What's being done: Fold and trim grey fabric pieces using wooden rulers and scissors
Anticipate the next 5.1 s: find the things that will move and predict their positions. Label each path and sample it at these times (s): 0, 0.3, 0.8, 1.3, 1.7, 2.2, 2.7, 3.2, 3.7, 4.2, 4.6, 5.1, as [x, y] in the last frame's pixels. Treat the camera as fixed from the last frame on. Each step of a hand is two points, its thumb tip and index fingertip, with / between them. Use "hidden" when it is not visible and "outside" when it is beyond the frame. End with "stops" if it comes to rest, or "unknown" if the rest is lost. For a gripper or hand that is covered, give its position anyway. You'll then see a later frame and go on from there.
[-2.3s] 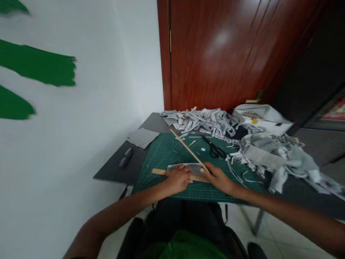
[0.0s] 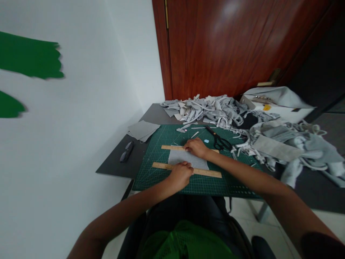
black scissors: [218, 140] [218, 140] [218, 140] [218, 140] [218, 140] [218, 140] [218, 140] [218, 140] [218, 140] [219, 139] [220, 132] [220, 134]
left hand: [188, 174]/[191, 176] [190, 173]/[192, 173] [194, 169]/[193, 170] [192, 167]/[195, 165] [190, 164]/[195, 162] [193, 168]/[200, 170] [193, 164]/[197, 166] [194, 168]/[197, 170] [198, 170]/[197, 168] stops
right hand: [188, 149]/[185, 151] [188, 149]/[184, 150] [191, 151]/[188, 149] [192, 150]/[188, 149] [191, 150]/[188, 150] [192, 150]/[188, 150] [192, 150]/[189, 151] [193, 149]/[191, 152] [200, 151]/[196, 148] [220, 144]/[214, 140] [210, 141]/[208, 140] [197, 148]/[195, 148]

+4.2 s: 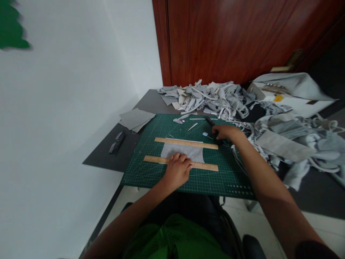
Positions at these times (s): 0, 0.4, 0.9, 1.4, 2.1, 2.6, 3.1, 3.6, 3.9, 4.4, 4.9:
right hand: [219, 139]/[213, 134] [208, 135]/[206, 133] [193, 143]/[191, 141] [190, 144]/[188, 145] [193, 142]/[194, 144] [193, 142]/[193, 143] [199, 143]/[198, 138] [194, 142]/[192, 143] stops

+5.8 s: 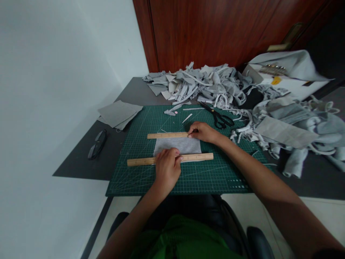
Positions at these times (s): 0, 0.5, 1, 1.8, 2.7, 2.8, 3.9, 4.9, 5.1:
left hand: [178, 156]/[179, 156] [179, 157]/[183, 158] [186, 164]/[189, 164] [204, 178]/[194, 158] [213, 187]/[196, 160] [213, 186]/[197, 160] [197, 170]/[194, 162] stops
right hand: [189, 136]/[189, 136] [189, 136]/[189, 137] [190, 136]/[189, 136] [189, 137]/[189, 137] [188, 137]/[189, 138] [188, 137]/[189, 138] [195, 138]/[195, 136] [190, 136]/[189, 134] [186, 144]/[188, 143]

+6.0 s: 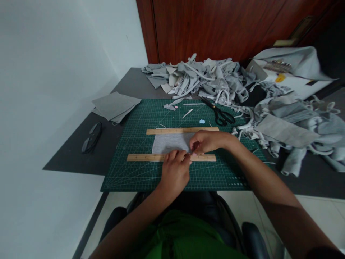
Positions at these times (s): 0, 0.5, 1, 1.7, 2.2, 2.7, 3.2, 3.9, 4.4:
left hand: [189, 161]/[191, 159] [187, 160]/[190, 159] [187, 160]/[190, 158] [191, 165]/[195, 163] [195, 166]/[196, 161] [198, 170]/[197, 159] [199, 172]/[198, 162] stops
right hand: [194, 157]/[194, 155] [195, 162]/[195, 157] [198, 158]/[194, 155] [197, 162]/[195, 154] [195, 154]/[194, 153] [192, 150]/[192, 150] [193, 155]/[191, 150] [194, 155]/[190, 151] [199, 159]/[193, 152]

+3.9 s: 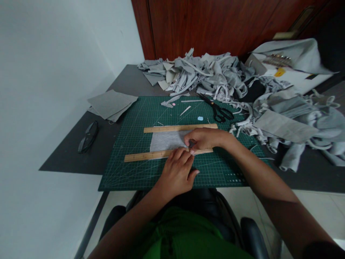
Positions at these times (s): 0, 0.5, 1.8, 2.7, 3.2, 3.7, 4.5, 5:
wooden ruler: [181, 128] [181, 128] [181, 128] [185, 130] [185, 128] [187, 127] [186, 153] [184, 157]
grey rectangular fabric piece: [175, 141] [175, 141] [175, 141] [175, 141] [175, 141] [176, 141] [173, 148] [173, 146]
left hand: [198, 170]/[196, 158] [198, 170]/[197, 160] [193, 165]/[189, 153] [204, 174]/[188, 153] [204, 175]/[189, 154] [203, 174]/[189, 153] [204, 175]/[189, 154] [205, 175]/[189, 158]
right hand: [192, 152]/[188, 148] [197, 156]/[191, 149] [192, 152]/[192, 151] [183, 131]/[179, 130] [182, 128]/[181, 126] [183, 128]/[181, 125] [178, 144]/[181, 150] [181, 164]/[176, 154]

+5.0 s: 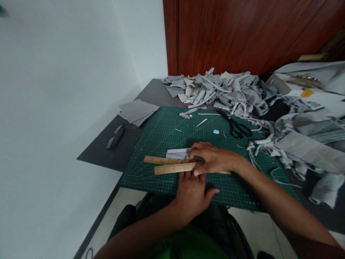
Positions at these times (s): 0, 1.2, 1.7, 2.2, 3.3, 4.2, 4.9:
wooden ruler: [199, 166] [200, 146] [201, 140] [200, 141] [201, 140] [209, 141] [209, 141]
right hand: [196, 173]/[191, 162] [197, 146]/[200, 147] [199, 141]/[199, 141] [199, 141]/[196, 142] [199, 140]/[197, 142] [205, 140]/[202, 142] [205, 140]/[202, 141]

